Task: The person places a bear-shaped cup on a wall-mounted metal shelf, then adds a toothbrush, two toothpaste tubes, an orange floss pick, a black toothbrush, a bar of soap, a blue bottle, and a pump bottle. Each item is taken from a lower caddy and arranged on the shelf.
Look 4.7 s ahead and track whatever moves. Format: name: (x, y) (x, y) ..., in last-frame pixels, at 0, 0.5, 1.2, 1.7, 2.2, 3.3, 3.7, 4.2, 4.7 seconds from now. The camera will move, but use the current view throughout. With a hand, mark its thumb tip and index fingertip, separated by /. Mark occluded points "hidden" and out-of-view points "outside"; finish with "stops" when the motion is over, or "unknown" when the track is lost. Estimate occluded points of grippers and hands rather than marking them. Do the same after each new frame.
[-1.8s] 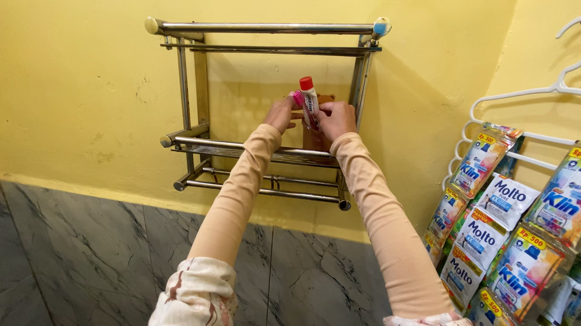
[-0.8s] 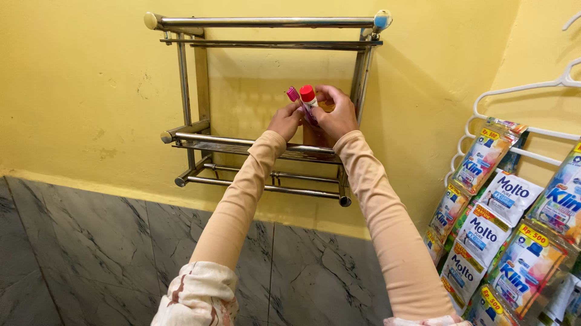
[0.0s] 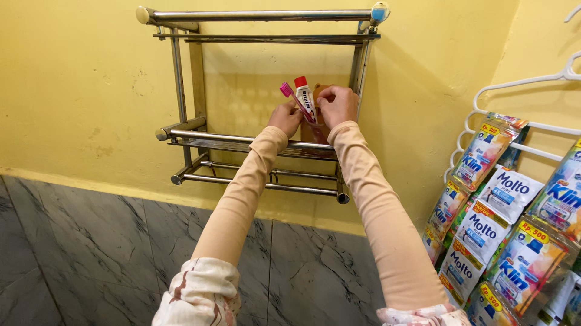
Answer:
left hand: (302, 111)/(301, 107) (298, 109)/(294, 103) (270, 128)/(262, 106) (175, 175)/(168, 154) (63, 253)/(60, 233) outside outside outside outside
right hand: (320, 99)/(322, 96) (323, 95)/(322, 92) (324, 101)/(323, 94) (222, 165)/(224, 156) (121, 241)/(125, 226) outside outside outside outside

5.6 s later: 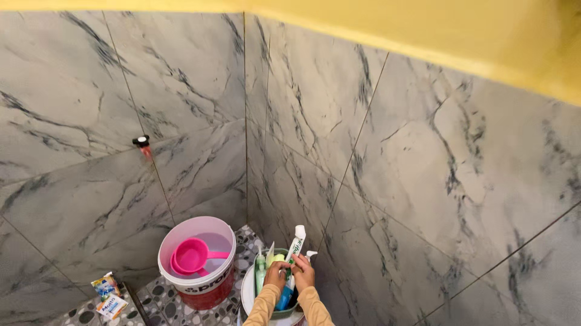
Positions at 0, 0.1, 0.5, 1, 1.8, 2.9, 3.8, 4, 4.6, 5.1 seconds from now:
white and green herbal toothpaste tube: (295, 248) (294, 243) (303, 217) (323, 176) outside hidden hidden hidden hidden hidden
left hand: (284, 271)/(287, 265) (284, 264)/(288, 260) (294, 236)/(294, 231) (325, 186)/(323, 169) outside unknown
right hand: (290, 260)/(289, 246) (290, 255)/(289, 242) (304, 225)/(302, 209) (327, 186)/(333, 181) outside unknown

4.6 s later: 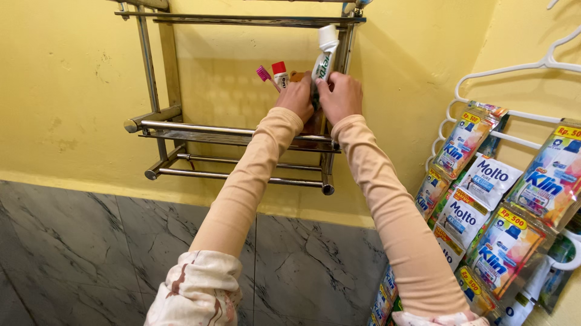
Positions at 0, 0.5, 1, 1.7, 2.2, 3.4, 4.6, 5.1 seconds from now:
white and green herbal toothpaste tube: (322, 67) (316, 70) (323, 73) (316, 81) (317, 83) hidden hidden hidden
left hand: (308, 95)/(307, 82) (305, 92)/(308, 60) (313, 94)/(315, 74) (305, 102)/(309, 81) (275, 113)/(273, 88) outside outside outside
right hand: (319, 81)/(322, 87) (314, 84)/(326, 88) (321, 83)/(333, 87) (318, 89)/(330, 94) (294, 105)/(306, 96) (71, 267)/(77, 255) outside outside

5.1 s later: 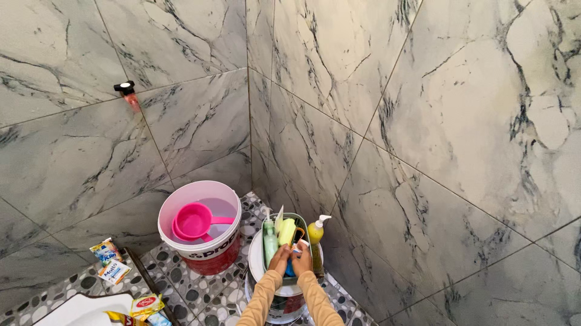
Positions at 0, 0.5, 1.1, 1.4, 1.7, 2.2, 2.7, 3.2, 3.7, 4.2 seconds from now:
orange looped tongue cleaner (floss pick): (298, 239) (293, 241) (296, 239) (294, 242) (294, 235) (292, 228) (308, 200) (369, 72) hidden hidden
left hand: (288, 246)/(288, 241) (289, 238)/(294, 237) (289, 229)/(295, 235) (286, 224)/(297, 231) (291, 224)/(301, 234) (286, 233)/(293, 230) (294, 214)/(302, 210) (322, 132)/(327, 123) outside unknown
right hand: (286, 240)/(297, 227) (284, 239)/(290, 223) (283, 234)/(292, 223) (286, 233)/(288, 224) (287, 230)/(293, 219) (290, 240)/(291, 219) (303, 220)/(310, 197) (340, 140)/(347, 124) outside unknown

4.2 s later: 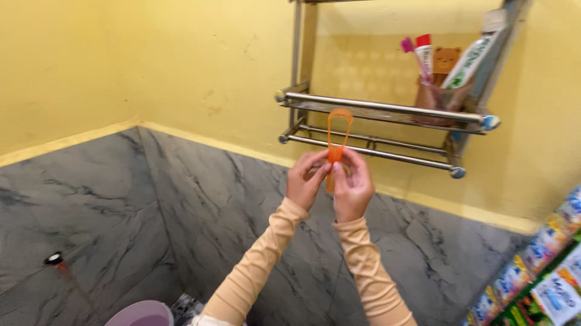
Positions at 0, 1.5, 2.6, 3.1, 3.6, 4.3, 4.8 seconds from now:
orange looped tongue cleaner (floss pick): (336, 150) (470, 58) (462, 70) (463, 74) (465, 76) (465, 76) hidden
left hand: (329, 167)/(329, 151) (458, 68)/(457, 59) (448, 90)/(448, 77) (444, 89)/(444, 70) (438, 93)/(440, 72) (236, 196)/(241, 181) (163, 287)/(174, 270)
right hand: (337, 164)/(345, 149) (475, 61)/(490, 43) (468, 80)/(478, 66) (470, 82)/(471, 82) (480, 78)/(487, 70) (334, 198)/(346, 186) (251, 261)/(255, 250)

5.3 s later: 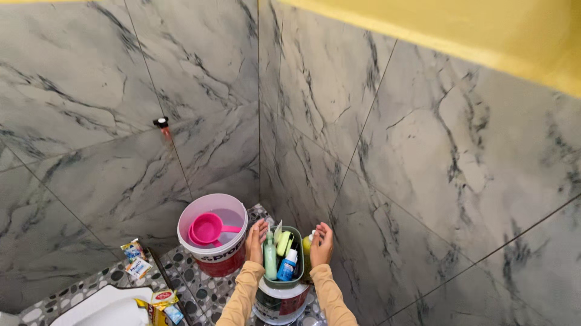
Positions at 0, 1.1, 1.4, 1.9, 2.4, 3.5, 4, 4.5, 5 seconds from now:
black toothbrush: (290, 245) (290, 245) (294, 248) (293, 247) (285, 243) (304, 171) (395, 95) outside hidden
left hand: (254, 226)/(262, 219) (286, 250)/(290, 250) (284, 246)/(285, 249) (287, 242)/(290, 245) (280, 233)/(286, 235) (294, 174)/(301, 167) (384, 113)/(386, 91) outside unknown
right hand: (317, 230)/(322, 221) (282, 259)/(292, 243) (281, 255)/(295, 239) (284, 249)/(292, 237) (284, 243)/(282, 230) (302, 171)/(303, 163) (377, 103)/(374, 97) outside unknown

